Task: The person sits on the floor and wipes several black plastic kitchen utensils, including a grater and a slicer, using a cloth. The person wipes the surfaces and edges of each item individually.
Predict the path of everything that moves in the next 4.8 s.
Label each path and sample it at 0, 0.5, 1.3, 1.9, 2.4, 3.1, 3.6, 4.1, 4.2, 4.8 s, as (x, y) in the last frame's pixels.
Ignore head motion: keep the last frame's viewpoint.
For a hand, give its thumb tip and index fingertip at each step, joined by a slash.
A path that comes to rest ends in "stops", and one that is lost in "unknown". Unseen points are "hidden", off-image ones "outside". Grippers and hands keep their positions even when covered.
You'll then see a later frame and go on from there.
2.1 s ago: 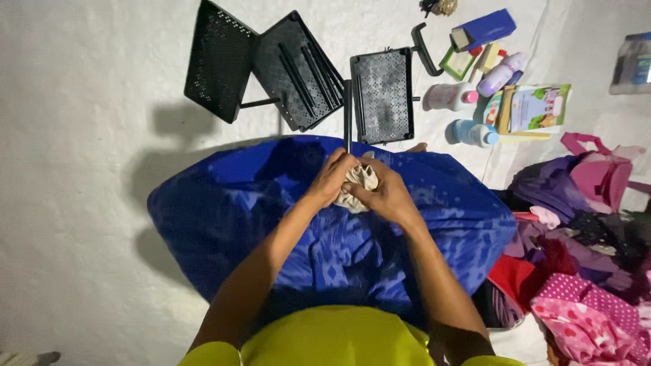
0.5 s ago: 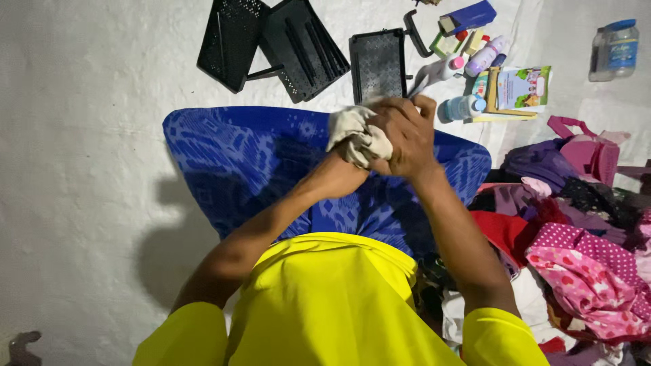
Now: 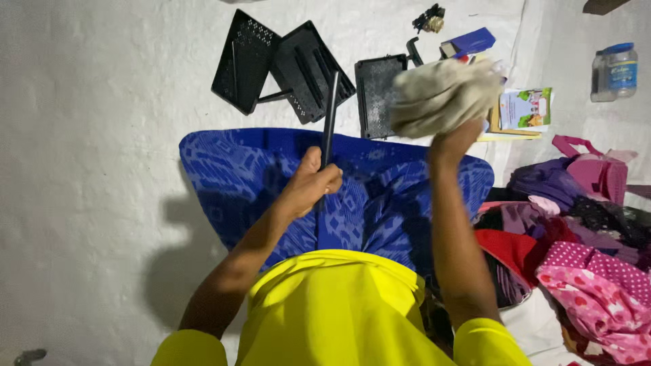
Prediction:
beige cloth: (442, 97) (398, 79) (336, 171) (372, 142) (332, 157) (384, 97) (339, 148) (345, 110) (375, 92) (336, 156)
black plastic rod: (330, 127) (373, 157) (322, 176) (364, 151) (349, 127) (348, 153) (334, 147) (326, 162) (340, 156) (342, 142)
left hand: (339, 172)/(328, 167) (368, 195)/(358, 182) (317, 145)/(328, 160) (324, 185)/(315, 180) (346, 187)/(346, 167) (335, 207)/(341, 187) (320, 195)/(325, 185) (318, 206)/(319, 191) (322, 214)/(325, 197) (338, 185)/(340, 174)
right hand: (456, 101)/(455, 92) (421, 77)/(410, 70) (350, 188)/(341, 164) (392, 142)/(386, 137) (342, 179)/(345, 148) (391, 109)/(393, 96) (341, 166)/(341, 133) (356, 129)/(354, 111) (378, 106)/(376, 93) (334, 160)/(332, 151)

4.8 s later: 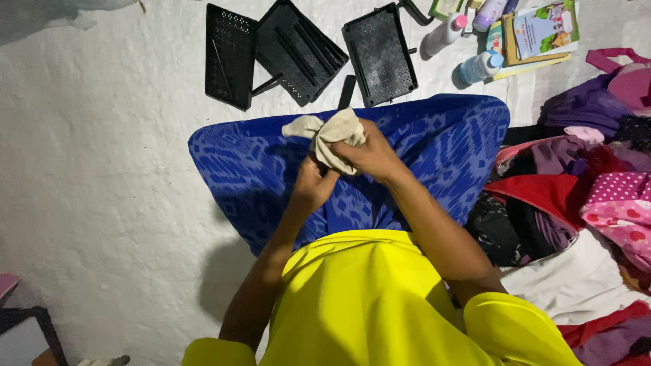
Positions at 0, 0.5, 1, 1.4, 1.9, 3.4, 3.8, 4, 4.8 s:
beige cloth: (333, 138) (406, 102) (323, 139) (384, 60) (343, 121) (306, 114) (315, 101) (307, 101) (305, 120)
black plastic rod: (338, 122) (312, 130) (328, 135) (343, 147) (347, 117) (336, 118) (325, 121) (326, 123) (323, 130)
left hand: (342, 168)/(343, 157) (338, 172)/(328, 160) (339, 190)/(332, 177) (348, 206)/(342, 191) (344, 163)/(337, 161) (337, 155)/(336, 150) (301, 130)/(305, 126) (333, 149)/(331, 130) (337, 146)/(332, 123)
right hand: (331, 143)/(329, 134) (415, 108)/(401, 90) (335, 159)/(336, 133) (390, 60)/(393, 49) (341, 125)/(337, 116) (331, 135)/(326, 125) (336, 126)/(311, 117) (330, 133)/(309, 121) (335, 126)/(326, 118)

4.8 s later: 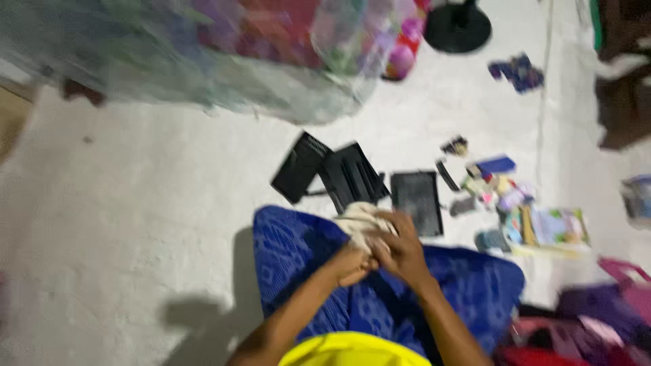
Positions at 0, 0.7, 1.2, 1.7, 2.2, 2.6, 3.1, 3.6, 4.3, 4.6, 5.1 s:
beige cloth: (363, 224) (421, 196) (381, 236) (412, 229) (406, 239) (399, 235) (394, 235) (391, 237) (417, 232) (413, 206) (400, 206)
black plastic rod: (364, 239) (369, 230) (387, 222) (314, 198) (342, 193) stops
black plastic rod: hidden hidden hidden hidden (398, 201) (395, 208) (393, 214) (387, 215) (382, 219) (391, 231) (387, 234)
left hand: (375, 255)/(375, 235) (373, 282)/(365, 264) (364, 266)/(359, 244) (338, 205)/(325, 207) (340, 180)/(328, 187) (338, 194)/(322, 193) (356, 231)/(355, 226) (381, 236)/(373, 236) (383, 245)/(381, 239) (387, 265)/(387, 253) (381, 266)/(375, 256)
right hand: (385, 236)/(380, 228) (434, 187)/(429, 182) (379, 242)/(380, 233) (387, 229)/(393, 222) (405, 232)/(409, 239) (394, 237)/(405, 233) (387, 231)/(399, 231) (386, 235)/(393, 227) (415, 242)/(424, 224) (408, 215)/(409, 203) (401, 219)/(405, 206)

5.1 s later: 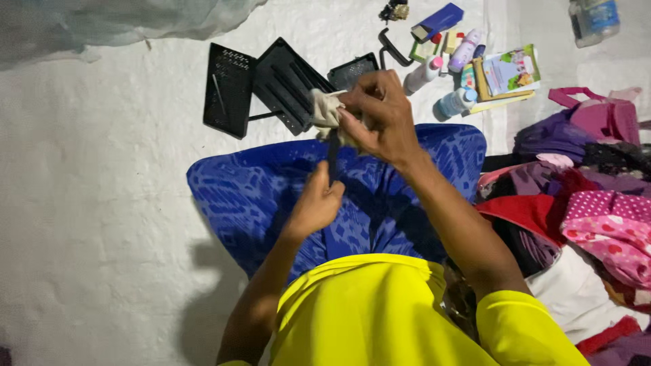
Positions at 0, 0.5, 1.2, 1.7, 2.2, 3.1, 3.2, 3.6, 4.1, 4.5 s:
beige cloth: (329, 114) (309, 138) (341, 187) (369, 158) (322, 167) (346, 150) (360, 122) (327, 108) (356, 76) (349, 154)
black plastic rod: (334, 144) (325, 155) (320, 173) (337, 167) (344, 141) (319, 148) (304, 130) (330, 160) (326, 153) (318, 137)
left hand: (336, 183)/(328, 173) (331, 183)/(325, 180) (344, 195)/(340, 179) (314, 172)/(319, 189) (316, 181)/(322, 198) (327, 181)/(319, 175) (328, 181)/(321, 171) (337, 208)/(331, 186) (329, 223)/(326, 207) (320, 202)/(312, 195)
right hand: (335, 130)/(335, 112) (320, 142)/(320, 127) (336, 182)/(327, 160) (337, 198)/(322, 183) (333, 165)/(330, 149) (343, 127)/(342, 122) (357, 117)/(357, 108) (323, 123)/(323, 115) (368, 68)/(372, 80) (367, 132)/(359, 116)

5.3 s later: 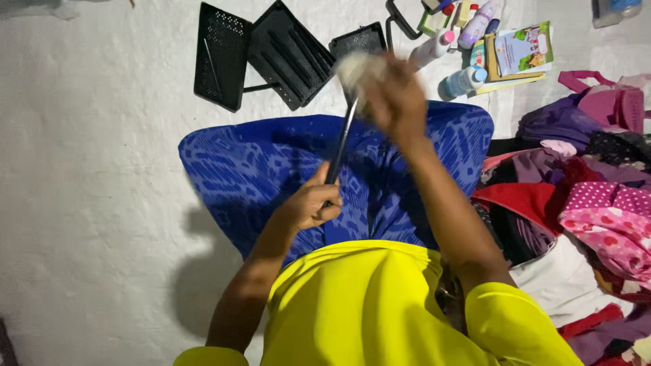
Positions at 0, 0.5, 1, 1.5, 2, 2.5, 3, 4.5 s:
beige cloth: (358, 75) (352, 144) (324, 134) (321, 113) (315, 140) (362, 89) (337, 116) (375, 83)
black plastic rod: (342, 142) (338, 125) (329, 110) (325, 117) (306, 114) (308, 109) (326, 120) (317, 175)
left hand: (337, 201)/(332, 182) (340, 185)/(335, 178) (340, 174)/(337, 153) (330, 187)/(328, 160) (316, 187)/(306, 173) (320, 182)/(314, 168) (278, 134)/(314, 159) (322, 207)/(317, 190)
right hand: (365, 84)/(369, 66) (336, 131)/(337, 122) (326, 147)/(327, 128) (322, 124)/(321, 106) (323, 151)/(323, 138) (367, 65)/(367, 79) (339, 121)/(341, 110) (375, 101)/(372, 81)

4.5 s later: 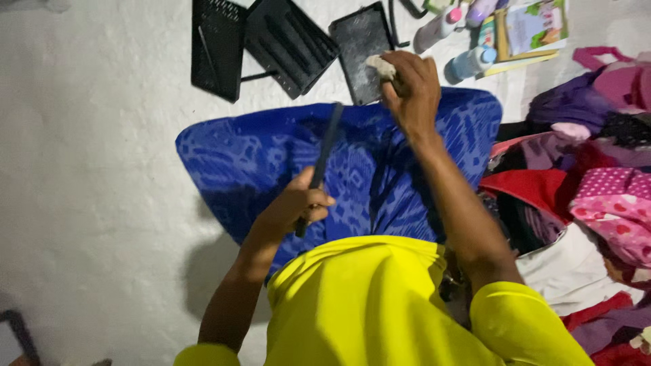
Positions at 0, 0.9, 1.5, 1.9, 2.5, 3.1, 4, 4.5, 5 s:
beige cloth: (381, 67) (325, 146) (442, 76) (416, 101) (387, 129) (421, 88) outside (437, 57) (366, 77)
black plastic rod: (320, 168) (315, 142) (311, 110) (292, 86) (296, 69) (296, 69) hidden hidden hidden
black perforated plastic tray: (363, 53) (363, 53) (363, 53) (363, 53) (363, 53) (396, 63) (352, 49) (324, 40) (343, 92)
left hand: (327, 199)/(321, 181) (321, 177)/(317, 163) (319, 133)/(314, 135) (306, 111)/(304, 107) (297, 123)/(292, 120) (357, 111)/(353, 111) (301, 105)/(282, 77) (274, 131)/(251, 88) (354, 158)/(340, 133)
right hand: (382, 87)/(378, 65) (335, 108)/(325, 123) (483, 56)/(458, 49) (429, 80)/(425, 80) (384, 104)/(392, 112) (419, 73)/(428, 79) outside (417, 83)/(433, 45) (384, 93)/(380, 66)

